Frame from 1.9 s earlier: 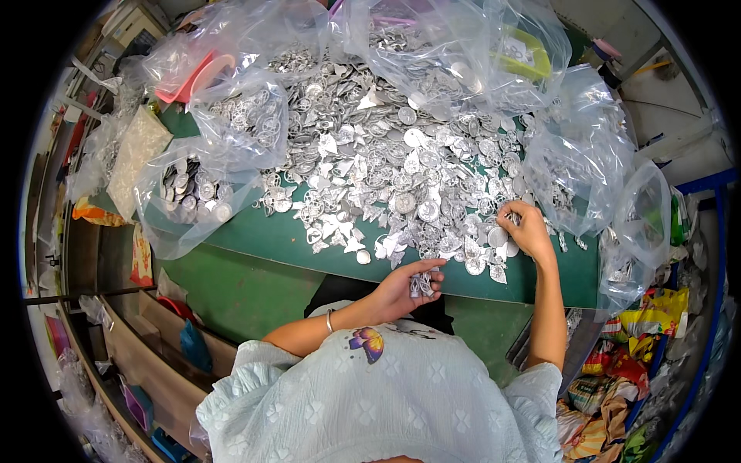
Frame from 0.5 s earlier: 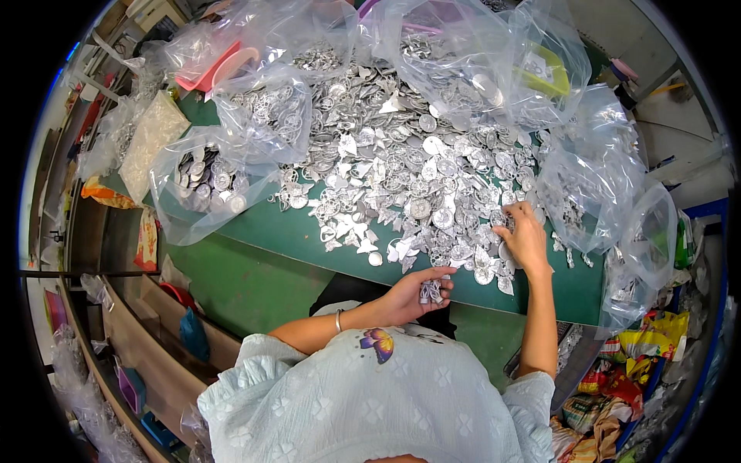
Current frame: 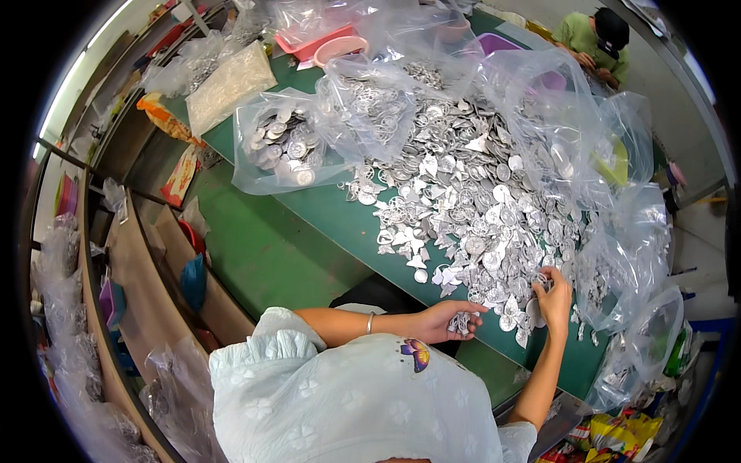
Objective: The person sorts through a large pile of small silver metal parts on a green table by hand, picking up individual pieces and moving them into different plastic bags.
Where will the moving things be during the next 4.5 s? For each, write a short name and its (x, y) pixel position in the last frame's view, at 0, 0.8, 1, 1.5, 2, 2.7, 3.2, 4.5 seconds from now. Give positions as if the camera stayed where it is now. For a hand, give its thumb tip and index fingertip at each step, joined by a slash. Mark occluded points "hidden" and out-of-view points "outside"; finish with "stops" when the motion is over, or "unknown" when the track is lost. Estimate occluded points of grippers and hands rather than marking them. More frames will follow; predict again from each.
bunch of small rectangular silver parts: (460, 323) (468, 317) (467, 305) hidden hidden hidden (393, 252) (454, 303)
bunch of silver ring pendants: (543, 284) (516, 284) (501, 277) (507, 260) (504, 267) (484, 248) (389, 97) hidden
left hand: (477, 308)/(487, 312) (493, 302)/(495, 311) (491, 291)/(486, 302) (479, 272)/(473, 285) (472, 256)/(468, 268) (458, 258)/(463, 243) (411, 247)/(420, 247) (469, 281)/(483, 296)
right hand: (536, 285)/(544, 274) (534, 257)/(527, 249) (517, 255)/(511, 245) (523, 248)/(506, 233) (523, 252)/(514, 256) (490, 225)/(491, 219) (379, 84)/(392, 79) (529, 257)/(545, 248)

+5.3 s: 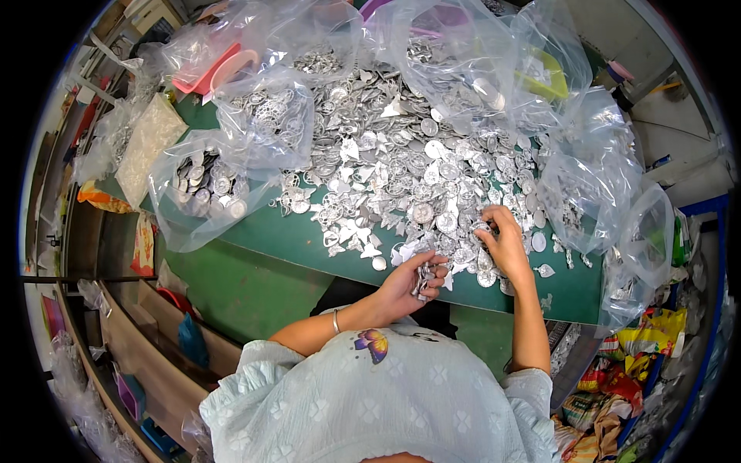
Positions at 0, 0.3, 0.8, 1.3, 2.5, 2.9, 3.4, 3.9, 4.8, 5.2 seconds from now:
bunch of silver ring pendants: (491, 227) (517, 214) (496, 215) (576, 223) (482, 243) (546, 232) (553, 237) (526, 226) (549, 237) (543, 231)
left hand: (431, 252)/(445, 261) (432, 255)/(446, 261) (431, 256)/(444, 261) (435, 259)/(452, 259) (437, 258)/(457, 259) (438, 265)/(455, 259) stops
right hand: (480, 230)/(485, 218) (522, 205)/(516, 201) (490, 216)/(496, 207) (570, 213)/(575, 209) (475, 242)/(482, 235) (543, 215)/(539, 218) (557, 211)/(546, 221) (528, 233)/(527, 218) (559, 218)/(548, 216) (512, 227)/(517, 209)

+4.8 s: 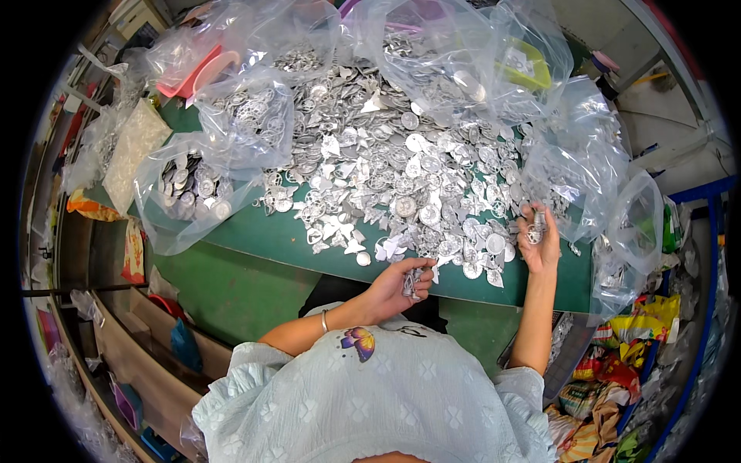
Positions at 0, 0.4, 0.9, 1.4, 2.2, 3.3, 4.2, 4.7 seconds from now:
bunch of small rectangular silver parts: (411, 282) (412, 282) (410, 284) (412, 283) (412, 283) (411, 283) (411, 281) (398, 273)
bunch of silver ring pendants: (536, 227) (530, 221) (521, 215) (501, 204) (469, 189) (469, 174) (453, 196) (389, 174)
left hand: (424, 261)/(433, 266) (424, 262)/(433, 265) (423, 261)/(432, 266) (424, 260)/(432, 265) (425, 261)/(433, 264) (423, 261)/(434, 264) (425, 260)/(433, 264) (410, 251)/(417, 254)
right hand: (545, 208)/(535, 206) (498, 218)/(502, 200) (515, 201)/(516, 200) (489, 164)/(504, 163) (456, 188)/(463, 191) (450, 171)/(456, 173) (441, 186)/(444, 183) (389, 133)/(365, 153)

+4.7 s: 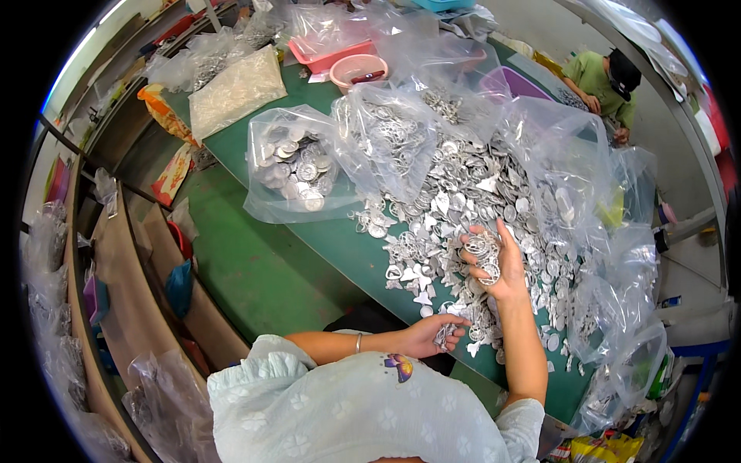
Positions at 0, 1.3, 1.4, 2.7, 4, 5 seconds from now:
bunch of small rectangular silver parts: (445, 335) (440, 340) (441, 340) (437, 346) stops
bunch of silver ring pendants: hidden (512, 286) (510, 294) (497, 318) (517, 266) (493, 239)
right hand: (499, 220)/(474, 227) (507, 289)/(509, 276) (504, 295)/(506, 280) (485, 320)/(497, 312) (526, 241)/(512, 241) (486, 239)/(493, 235)

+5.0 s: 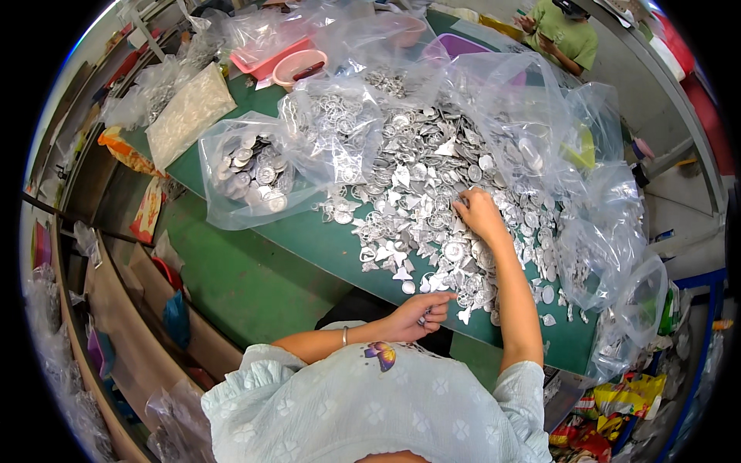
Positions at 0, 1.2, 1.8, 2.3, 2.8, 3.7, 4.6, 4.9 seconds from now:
bunch of silver ring pendants: (463, 203) (484, 200) (456, 192) (482, 204) (456, 215) (490, 215) (471, 211) (466, 210)
right hand: (457, 204)/(463, 199) (489, 180)/(479, 180) (443, 194)/(457, 193) (477, 185)/(473, 182) (439, 217)/(447, 206) (493, 196)/(483, 189) (446, 223)/(455, 212) (457, 216)/(463, 207)

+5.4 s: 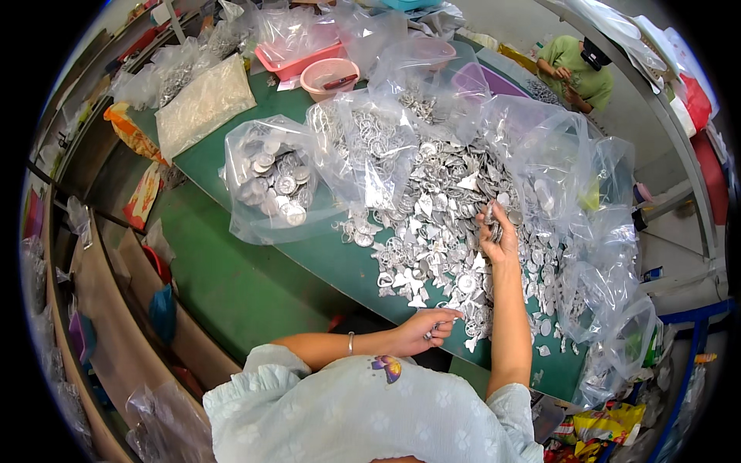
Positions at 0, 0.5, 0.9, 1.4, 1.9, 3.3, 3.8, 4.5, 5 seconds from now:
bunch of small rectangular silver parts: (430, 333) hidden hidden hidden hidden hidden hidden hidden (415, 313)
bunch of silver ring pendants: (494, 227) (481, 232) (489, 227) (497, 220) (481, 208) (474, 203) (386, 140) hidden hidden
left hand: (454, 316)/(462, 317) (467, 336)/(461, 345) (451, 349)/(444, 354) (464, 330)/(457, 335) (467, 330)/(458, 334) (467, 335)/(463, 340) (472, 328)/(469, 335) (479, 288)/(483, 294) (435, 298)/(446, 296)
right hand: (496, 207)/(492, 201) (489, 220)/(479, 207) (468, 219)/(469, 211) (504, 201)/(500, 195) (474, 200)/(478, 205) (468, 194)/(470, 192) (375, 127)/(377, 124) (442, 191)/(442, 183) (426, 220)/(432, 196)

